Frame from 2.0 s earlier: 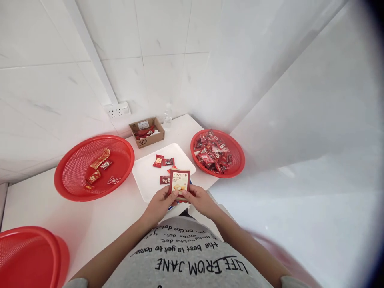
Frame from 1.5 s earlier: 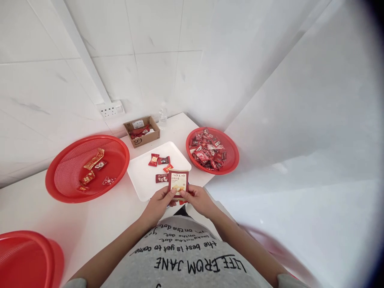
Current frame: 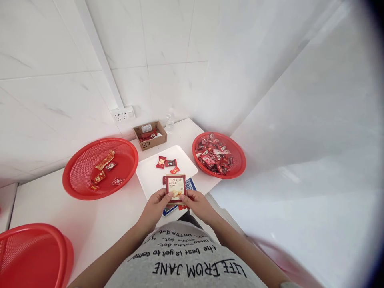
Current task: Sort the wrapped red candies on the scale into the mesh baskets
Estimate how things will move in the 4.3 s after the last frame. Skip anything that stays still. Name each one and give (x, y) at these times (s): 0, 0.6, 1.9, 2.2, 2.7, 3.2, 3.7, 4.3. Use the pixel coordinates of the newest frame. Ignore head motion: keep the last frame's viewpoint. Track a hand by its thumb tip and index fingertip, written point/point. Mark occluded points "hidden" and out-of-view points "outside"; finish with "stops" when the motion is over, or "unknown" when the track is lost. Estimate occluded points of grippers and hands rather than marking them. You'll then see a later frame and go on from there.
square dark red and cream snack packet: (176, 188) (179, 190) (180, 195) (178, 195) (178, 197) (182, 198) (182, 196) (184, 194)
left hand: (174, 192)/(177, 192) (174, 184)/(178, 187) (178, 194)/(178, 196) (177, 194)/(177, 197) (176, 196)/(177, 197) (180, 195)/(183, 193) (180, 195)/(187, 194) (179, 195)/(185, 203)
right hand: (180, 195)/(178, 200) (183, 197)/(180, 201) (184, 191)/(186, 197) (183, 192)/(185, 198) (183, 194)/(185, 199) (186, 194)/(189, 199) (186, 195)/(185, 201) (187, 194)/(184, 201)

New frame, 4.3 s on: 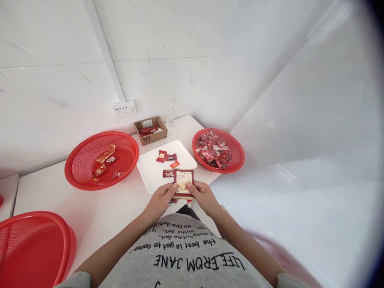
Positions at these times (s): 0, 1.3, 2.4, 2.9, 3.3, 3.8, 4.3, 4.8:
square dark red and cream snack packet: (184, 183) (186, 179) (184, 180) (184, 181) (184, 182) (185, 179) (176, 176) (176, 178)
left hand: (179, 183)/(184, 192) (184, 192)/(184, 193) (181, 192)/(181, 184) (182, 192)/(181, 184) (181, 190)/(181, 184) (181, 191)/(180, 184) (177, 182)/(179, 178) (176, 182)/(180, 181)
right hand: (187, 183)/(184, 191) (184, 187)/(178, 186) (181, 187)/(177, 187) (182, 187)/(176, 186) (182, 187)/(176, 185) (181, 189)/(176, 184) (176, 197)/(174, 190) (184, 184)/(184, 189)

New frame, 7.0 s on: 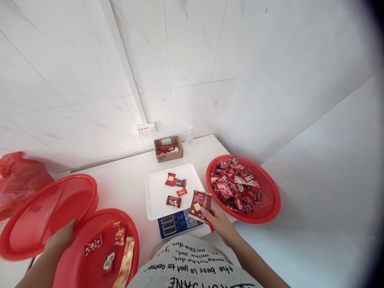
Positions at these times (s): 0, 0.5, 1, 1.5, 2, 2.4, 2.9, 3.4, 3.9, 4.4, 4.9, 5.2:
square dark red and cream snack packet: (200, 206) (200, 207) (197, 206) (198, 202) (197, 202) (197, 201) (197, 201) (193, 201) (193, 202) (179, 188) (180, 185) (169, 186)
red mesh basket: (97, 254) (50, 260) (58, 242) stops
red mesh basket: (49, 214) (112, 182) stops
oblong dark red wrapped candy: (174, 202) (174, 202) (177, 202) (132, 179) (120, 179) stops
red candy with cream picture: (170, 179) (170, 179) (170, 179) (170, 179) (169, 178) (130, 182) (116, 189) stops
red and black wrapped candy: (180, 182) (180, 182) (180, 182) (180, 182) (180, 182) (180, 182) (173, 179) (130, 178) stops
small orange-red candy: (182, 192) (182, 192) (182, 192) (182, 192) (182, 192) (182, 192) (182, 192) (183, 191) (128, 179) (125, 178) stops
small orange-red candy: (211, 226) (210, 228) (207, 227) (206, 221) (205, 222) (204, 221) (206, 220) (201, 219) (201, 220) (189, 194) (189, 189) (189, 191)
left hand: (78, 228)/(80, 222) (88, 215)/(98, 203) (176, 206)/(180, 196) (135, 182)/(133, 176) (168, 186)/(174, 182) (143, 181)/(145, 176) (167, 183)/(172, 178) (179, 195)/(182, 190) (140, 186)/(139, 180) (139, 197)/(138, 189) (182, 196)/(185, 189) (171, 197)/(171, 189)
right hand: (201, 207)/(194, 205) (202, 210)/(194, 209) (198, 208)/(192, 207) (198, 203)/(194, 203) (196, 202)/(193, 203) (195, 201)/(192, 202) (196, 201)/(193, 201) (191, 201)/(189, 203) (191, 203)/(188, 205) (295, 206)/(278, 187) (307, 209)/(304, 181) (299, 207)/(292, 182)

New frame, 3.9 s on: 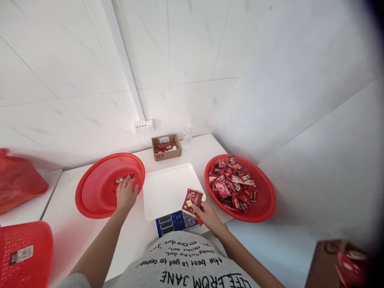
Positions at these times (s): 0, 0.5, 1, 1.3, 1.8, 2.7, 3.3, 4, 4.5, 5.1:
square dark red and cream snack packet: (192, 202) (178, 188) (178, 185) (168, 186) stops
small orange-red candy: (199, 219) (188, 196) (188, 191) stops
red LOVE snack packet with yellow patch: hidden hidden hidden hidden (243, 191) (189, 206) (186, 205) (181, 211) (172, 210) (178, 197)
left hand: (138, 186)/(136, 179) (136, 197)/(136, 189) (181, 196)/(184, 188) (170, 197)/(170, 188) (173, 203)/(174, 196) (184, 203)/(185, 202) (185, 206)/(187, 201) (183, 213)/(187, 212) (175, 209)/(177, 208) (177, 209)/(180, 196)
right hand: (190, 203)/(187, 205) (295, 207)/(279, 188) (304, 209)/(303, 182) (298, 208)/(292, 183) (243, 193)/(248, 183) (194, 202)/(188, 201) (188, 208)/(185, 202) (180, 212)/(183, 218) (177, 214)/(179, 220) (186, 203)/(185, 191)

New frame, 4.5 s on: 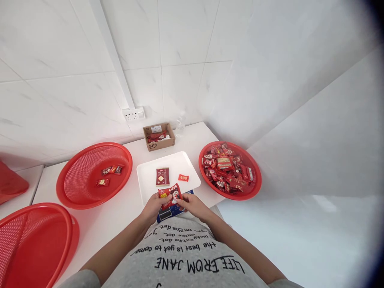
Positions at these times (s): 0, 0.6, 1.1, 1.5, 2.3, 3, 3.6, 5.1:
square dark red and cream snack packet: (163, 176) (163, 176) (163, 176) (163, 176) (163, 176) (163, 176) (163, 176) (165, 168)
small orange-red candy: (184, 178) (184, 178) (184, 178) (184, 178) (184, 178) (184, 178) (184, 178) (176, 186)
red LOVE snack packet with yellow patch: (170, 196) (174, 184) (165, 183) (168, 185) (168, 187) (169, 188) (171, 186) (167, 189)
small red and white wrapped candy: hidden hidden hidden hidden (223, 184) (195, 173) (173, 173) (178, 179)
left hand: (173, 195)/(174, 194) (174, 195)/(176, 183) (163, 191)/(165, 185) (164, 194)/(167, 187) (163, 195)/(167, 189) (163, 198)/(167, 191) (176, 184)/(176, 172) (173, 178)/(176, 171)
right hand: (176, 199)/(177, 205) (182, 189)/(181, 179) (198, 178)/(197, 171) (223, 182)/(220, 176) (222, 184)/(219, 177) (196, 167)/(195, 164) (216, 181)/(214, 177) (214, 183)/(212, 179)

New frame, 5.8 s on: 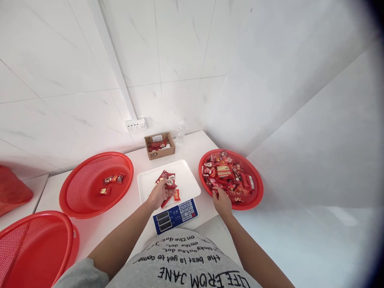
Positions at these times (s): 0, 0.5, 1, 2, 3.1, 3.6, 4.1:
red LOVE snack packet with yellow patch: (169, 190) (167, 190) (164, 191) (158, 191) (158, 191) (158, 191) (162, 184)
small red and white wrapped candy: (171, 178) (171, 178) (171, 178) (171, 178) (171, 178) (171, 178) (180, 187)
left hand: (167, 179)/(174, 182) (177, 188)/(174, 183) (172, 188)/(170, 179) (178, 194)/(178, 191) (177, 202)/(175, 198) (175, 198)/(174, 186) (174, 200)/(182, 192)

